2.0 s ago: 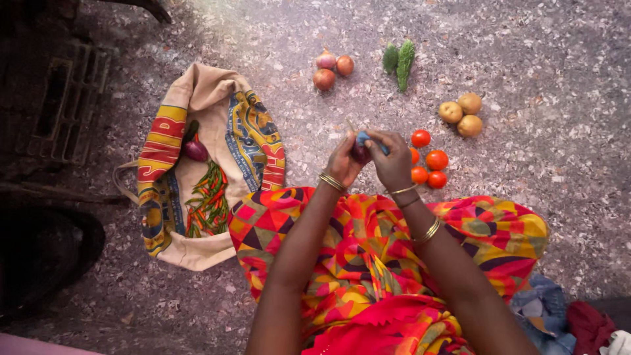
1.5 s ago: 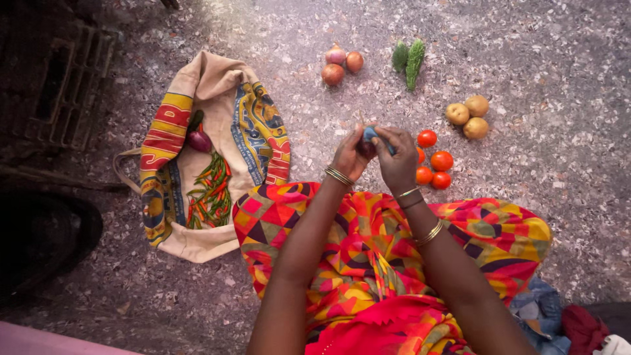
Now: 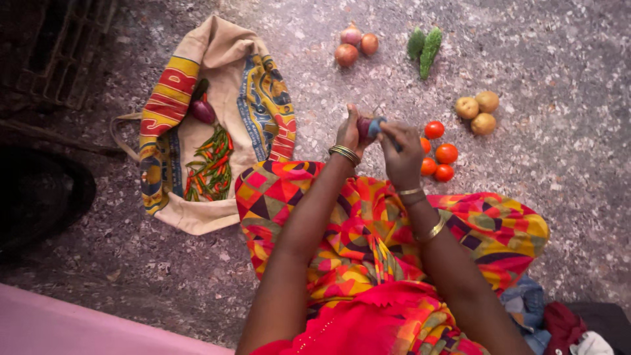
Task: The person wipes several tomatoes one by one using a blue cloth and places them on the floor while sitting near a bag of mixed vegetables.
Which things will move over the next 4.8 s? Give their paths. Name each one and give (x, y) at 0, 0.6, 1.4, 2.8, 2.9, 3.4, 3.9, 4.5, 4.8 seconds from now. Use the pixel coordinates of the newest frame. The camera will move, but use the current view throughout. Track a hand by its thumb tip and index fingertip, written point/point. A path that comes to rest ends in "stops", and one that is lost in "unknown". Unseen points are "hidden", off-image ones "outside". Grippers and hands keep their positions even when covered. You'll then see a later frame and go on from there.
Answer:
small purple eggplant: (366, 127) (368, 129) (369, 128) (365, 144) (366, 144) (376, 143) (365, 138) stops
small blue cloth: (379, 128) (371, 136) (373, 133) (380, 143) (379, 141) (386, 137) (375, 142) (397, 126) (373, 128)
left hand: (348, 105)/(371, 116) (358, 104)/(369, 117) (364, 106)/(372, 118) (349, 112)/(370, 128) (350, 112)/(372, 128) (369, 118)/(376, 137) (361, 114)/(365, 125) (357, 110)/(368, 118) (356, 109)/(366, 119)
right hand: (379, 138)/(383, 126) (374, 147)/(376, 136) (379, 139)/(377, 128) (382, 148)/(384, 139) (382, 147)/(383, 138) (386, 138)/(387, 130) (372, 145)/(376, 141) (390, 130)/(393, 121) (372, 133)/(374, 122)

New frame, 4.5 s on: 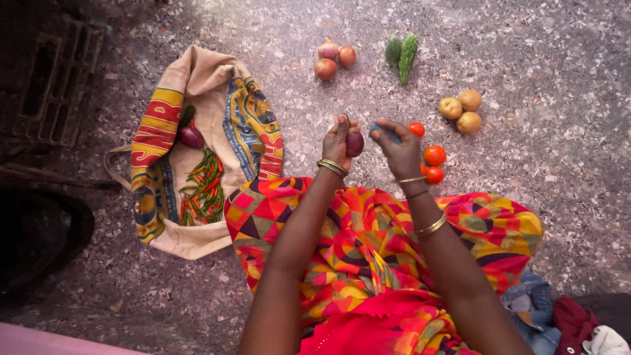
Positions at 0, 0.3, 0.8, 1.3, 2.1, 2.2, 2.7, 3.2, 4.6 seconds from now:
small blue cloth: (380, 130) (356, 135) (371, 136) (357, 135) (355, 138) (358, 135) (356, 135) (356, 136) (368, 146)
left hand: (341, 119)/(353, 124) (339, 117)/(351, 126) (331, 117)/(349, 122) (345, 117)/(356, 127) (342, 115)/(356, 124) (341, 114)/(355, 122) (337, 113)/(355, 122) (341, 114)/(357, 124) (354, 115)/(355, 125)
right hand: (373, 135)/(376, 125) (355, 139)/(356, 128) (368, 141)/(371, 132) (353, 150)/(354, 140) (357, 144)/(356, 134) (359, 137)/(359, 127) (357, 139)/(357, 129) (357, 141)/(357, 131) (370, 146)/(368, 140)

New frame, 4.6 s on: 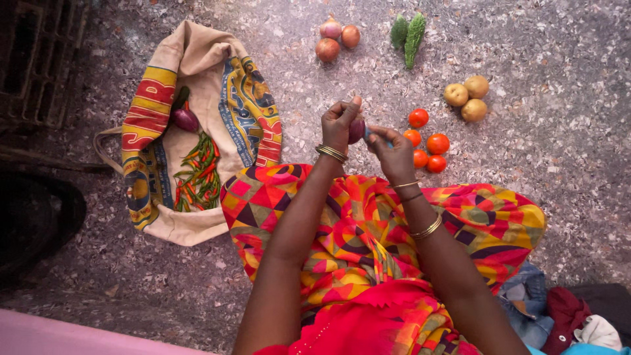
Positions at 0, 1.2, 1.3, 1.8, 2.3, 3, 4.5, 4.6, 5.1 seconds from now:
small purple eggplant: (356, 129) (360, 126) (357, 124) (362, 128) (355, 122) (357, 124) (359, 125) (362, 131) (369, 125)
small blue cloth: (370, 134) (363, 129) (359, 135) (370, 121) (359, 133) (357, 135) (362, 135) (368, 130) (383, 115)
left hand: (356, 100)/(357, 111) (349, 102)/(361, 114) (344, 101)/(358, 113) (346, 100)/(361, 115) (335, 103)/(359, 111) (348, 103)/(362, 110) (350, 103)/(365, 113) (355, 106)/(367, 114) (358, 109)/(373, 104)
right hand: (372, 134)/(370, 128) (367, 135)/(367, 123) (366, 141)/(364, 129) (372, 128)/(372, 116) (365, 146)/(360, 133) (362, 141)/(363, 128) (364, 143)/(365, 132) (367, 137)/(369, 127) (385, 119)/(384, 109)

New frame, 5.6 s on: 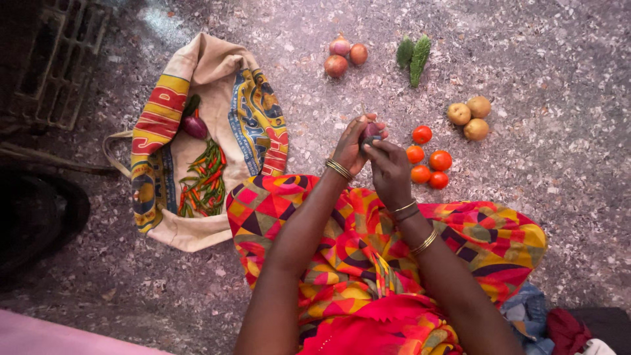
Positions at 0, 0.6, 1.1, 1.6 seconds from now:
small blue cloth: (371, 142) (385, 138) (379, 139) (381, 134)
right hand: (373, 155)/(370, 144) (386, 145)/(386, 135) stops

